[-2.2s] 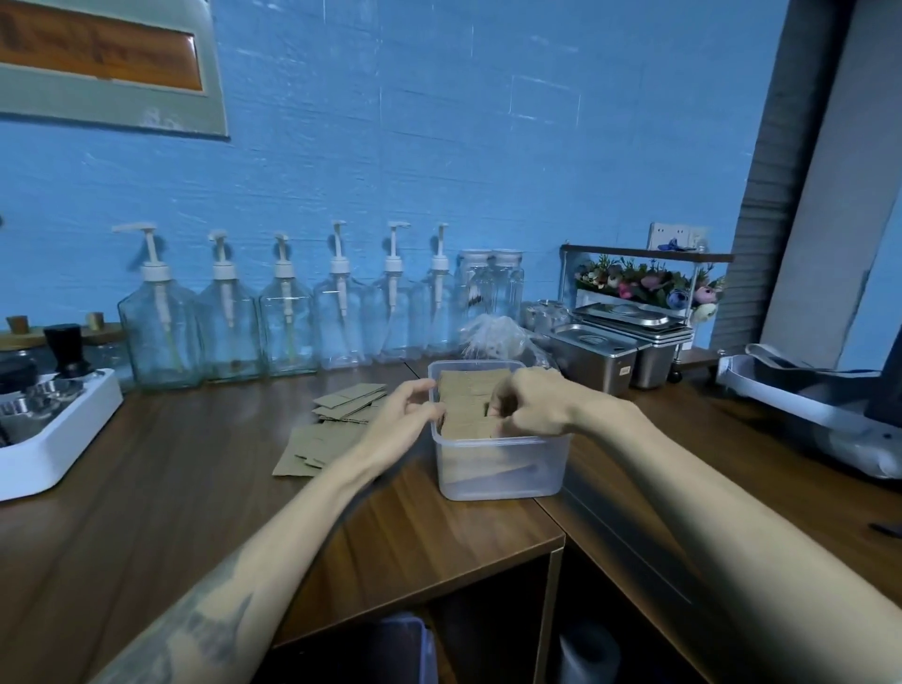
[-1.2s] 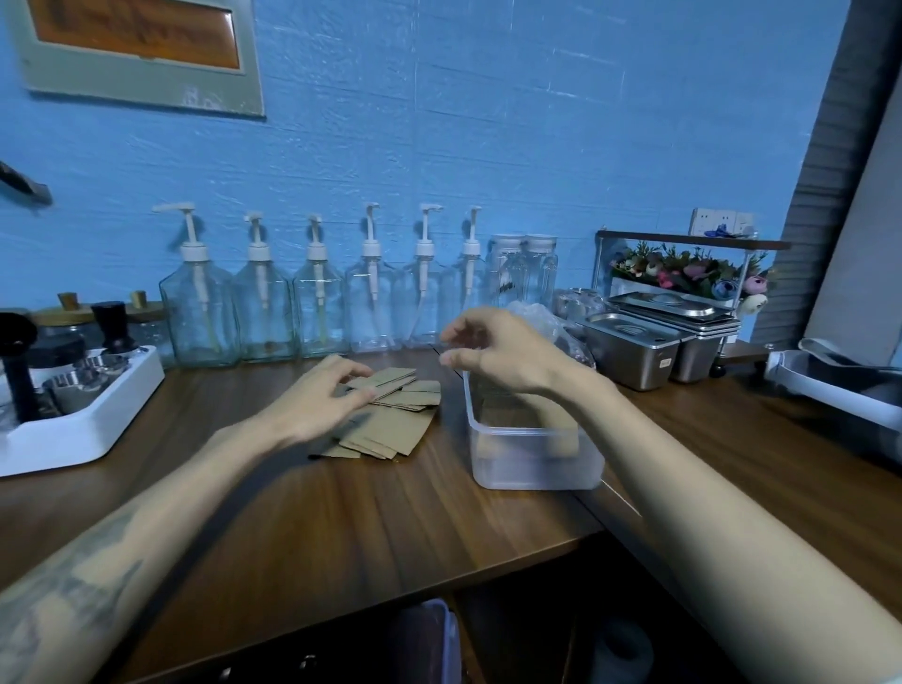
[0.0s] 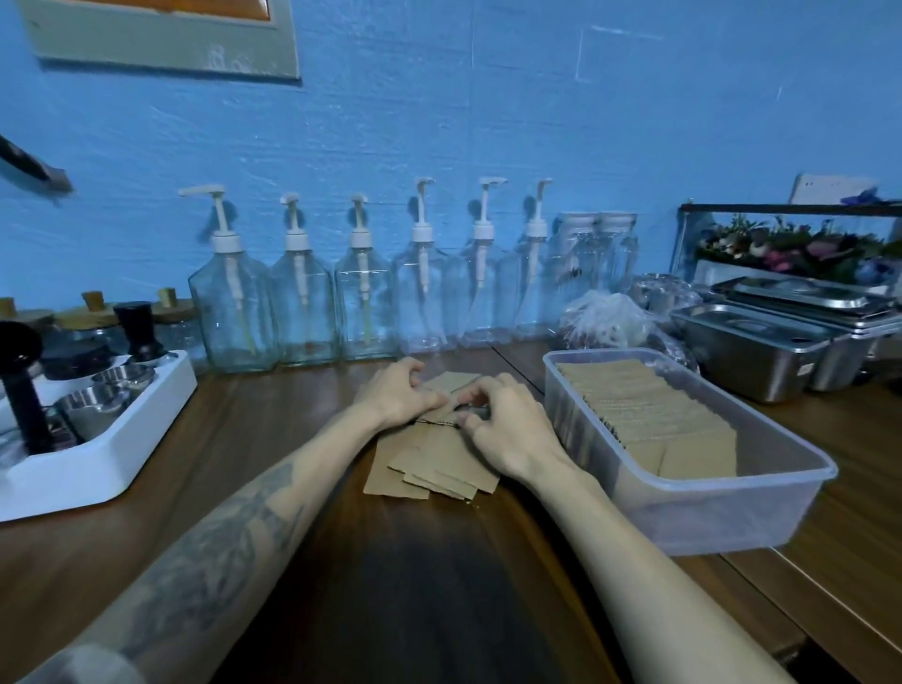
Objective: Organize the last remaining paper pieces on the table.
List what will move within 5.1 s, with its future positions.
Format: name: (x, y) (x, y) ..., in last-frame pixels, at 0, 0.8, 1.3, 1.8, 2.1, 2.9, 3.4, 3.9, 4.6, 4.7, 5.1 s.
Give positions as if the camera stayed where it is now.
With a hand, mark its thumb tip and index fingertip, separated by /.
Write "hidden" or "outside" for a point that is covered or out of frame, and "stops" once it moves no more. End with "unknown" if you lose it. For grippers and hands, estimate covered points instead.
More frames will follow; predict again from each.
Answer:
stack of brown paper sleeves: (438, 409) (346, 418) (311, 423) (305, 426) (300, 428) (320, 434) (307, 440) (301, 434) (300, 436) (297, 437) (289, 437)
brown paper sleeve: hidden (437, 403) (417, 409) (415, 407) (422, 376) (347, 424) hidden hidden hidden hidden hidden
brown paper sleeve: hidden hidden hidden hidden hidden hidden hidden (442, 415) (439, 409) (420, 403) (390, 417)
left hand: (449, 394)/(421, 366) (329, 414)/(325, 392) (304, 418)/(299, 399) (294, 423)/(291, 405) (290, 425)/(286, 407) (309, 423)/(312, 408) (302, 435)/(306, 413) (289, 430)/(293, 408) (289, 432)/(294, 408) (285, 432)/(291, 409) (279, 431)/(287, 407)
right hand: (463, 413)/(459, 398) (446, 415)/(441, 400) (402, 409)/(423, 379) (411, 406)/(427, 409) (432, 352)/(430, 358) (389, 418)/(385, 374) (375, 415)/(357, 378) (440, 410)/(468, 387) (432, 415)/(451, 384) (408, 423)/(419, 373) (377, 441)/(369, 376)

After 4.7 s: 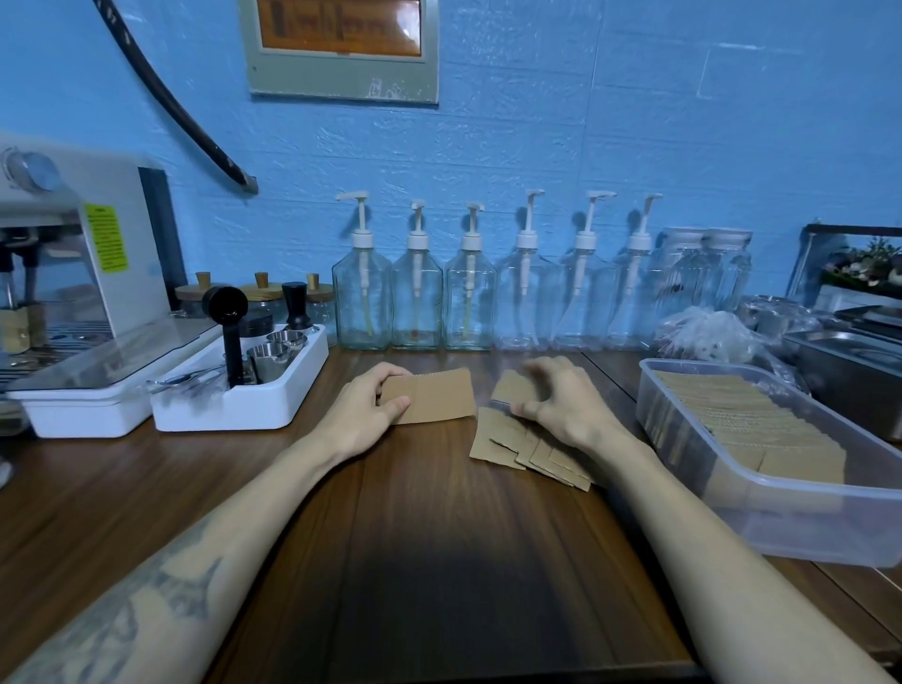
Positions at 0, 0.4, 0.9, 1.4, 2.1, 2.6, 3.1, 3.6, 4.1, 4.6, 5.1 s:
brown paper sleeve: (519, 389) (493, 398) (481, 363) (440, 399) hidden hidden hidden hidden hidden hidden hidden
brown paper sleeve: hidden hidden hidden hidden hidden (535, 407) (517, 391) (463, 373) (447, 398) hidden hidden
left hand: (407, 397)/(413, 379) (402, 396)/(409, 377) (398, 389)/(411, 378) (417, 401)/(417, 384) (416, 397)/(422, 382) (414, 396)/(419, 380) (412, 397)/(417, 381) (413, 379)/(421, 383) (425, 402)/(423, 383) (422, 403)/(424, 388) (416, 398)/(417, 382)
right hand: (508, 405)/(520, 364) (480, 416)/(477, 360) (508, 357)/(502, 317) (474, 396)/(479, 394) (488, 385)/(484, 354) (528, 407)/(545, 386) (523, 383)/(515, 361) (482, 377)/(483, 331) (469, 405)/(479, 398) (457, 387)/(443, 363) (496, 393)/(497, 368)

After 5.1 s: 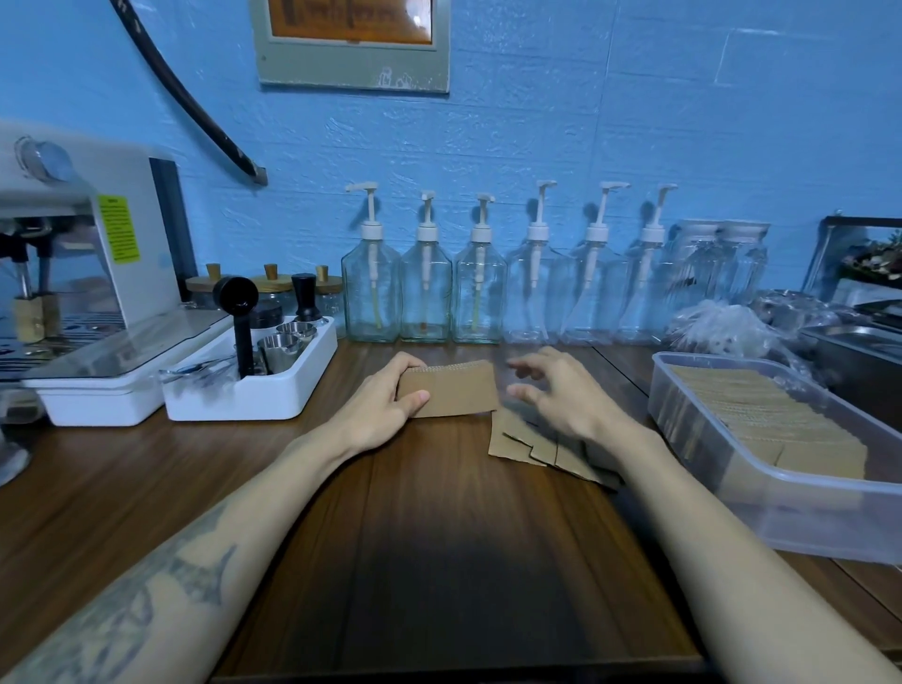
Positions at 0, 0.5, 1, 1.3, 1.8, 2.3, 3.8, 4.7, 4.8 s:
stack of brown paper sleeves: (450, 389) (446, 391) (456, 393) (463, 417) (444, 418) (460, 419) (459, 418) (444, 427) (446, 420)
brown paper sleeve: hidden (605, 449) (589, 426) (570, 413) (504, 393) (466, 418) hidden hidden hidden
brown paper sleeve: hidden hidden hidden hidden hidden hidden (572, 439) (503, 393) (487, 402)
left hand: (427, 390)/(428, 374) (425, 391)/(427, 373) (436, 397)/(437, 375) (440, 419)/(443, 397) (438, 415)/(445, 395) (448, 428)/(442, 396) (437, 424)/(437, 397) (440, 398)/(441, 396) (452, 416)/(440, 395)
right hand: (507, 386)/(508, 361) (568, 404)/(571, 395) (578, 434)/(599, 414) (568, 441)/(579, 378) (531, 398)/(519, 335) (499, 420)/(511, 421) (549, 442)/(571, 396) (511, 389)/(525, 364) (505, 388)/(511, 376)

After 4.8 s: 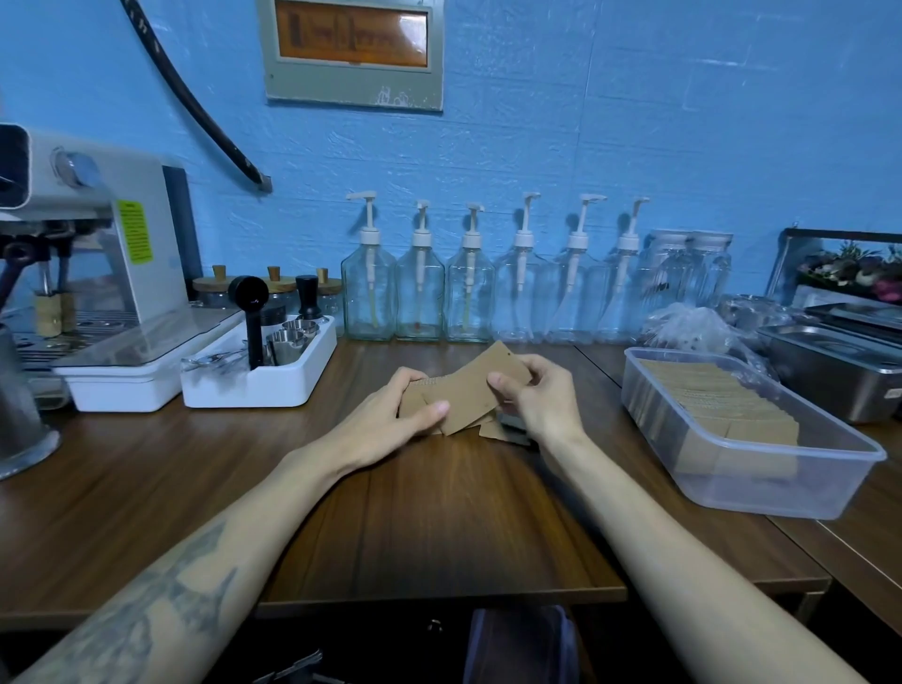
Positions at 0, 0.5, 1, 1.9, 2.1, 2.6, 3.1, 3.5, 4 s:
brown paper sleeve: (476, 388) (449, 397) hidden hidden hidden hidden hidden hidden hidden
brown paper sleeve: hidden hidden hidden (545, 434) (549, 435) (517, 409) (463, 402) hidden hidden
left hand: (445, 400)/(434, 383) (430, 409)/(435, 385) (429, 400)/(434, 386) (428, 399)/(428, 381) (428, 399)/(431, 382) (432, 386)/(434, 382) (439, 413)/(433, 387) (435, 410)/(433, 386) (419, 397)/(418, 379)
right hand: (492, 376)/(498, 366) (475, 391)/(482, 319) (461, 393)/(448, 363) (521, 419)/(541, 387) (541, 400)/(540, 390) (537, 362)/(532, 356) (500, 375)/(500, 372) (467, 394)/(452, 353) (491, 395)/(492, 365)

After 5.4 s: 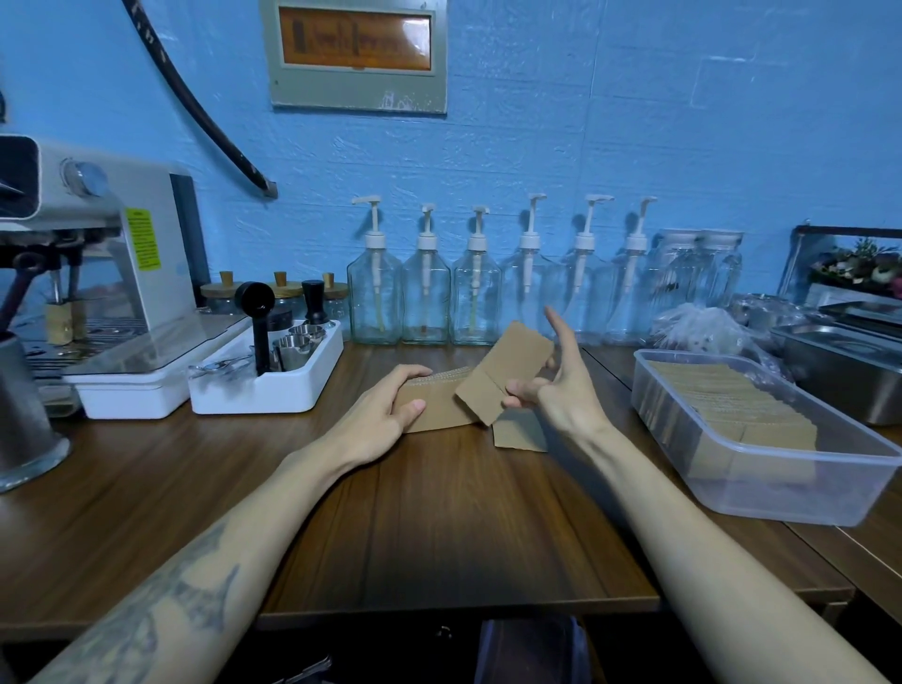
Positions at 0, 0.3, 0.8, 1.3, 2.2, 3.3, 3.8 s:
brown paper sleeve: (503, 374) (462, 393) hidden hidden hidden hidden hidden
brown paper sleeve: (520, 430) (520, 430) (514, 425) (507, 420) (508, 383) hidden hidden
left hand: (422, 395)/(432, 372) (440, 398)/(432, 373) (435, 414)/(429, 385) (427, 411)/(421, 382) (425, 399)/(429, 376) (447, 416)/(435, 377) (440, 419)/(429, 380)
right hand: (512, 387)/(543, 313) (487, 395)/(491, 392) (453, 411)/(445, 366) (485, 419)/(524, 386) (527, 384)/(534, 319) (461, 395)/(448, 362) (452, 397)/(442, 371)

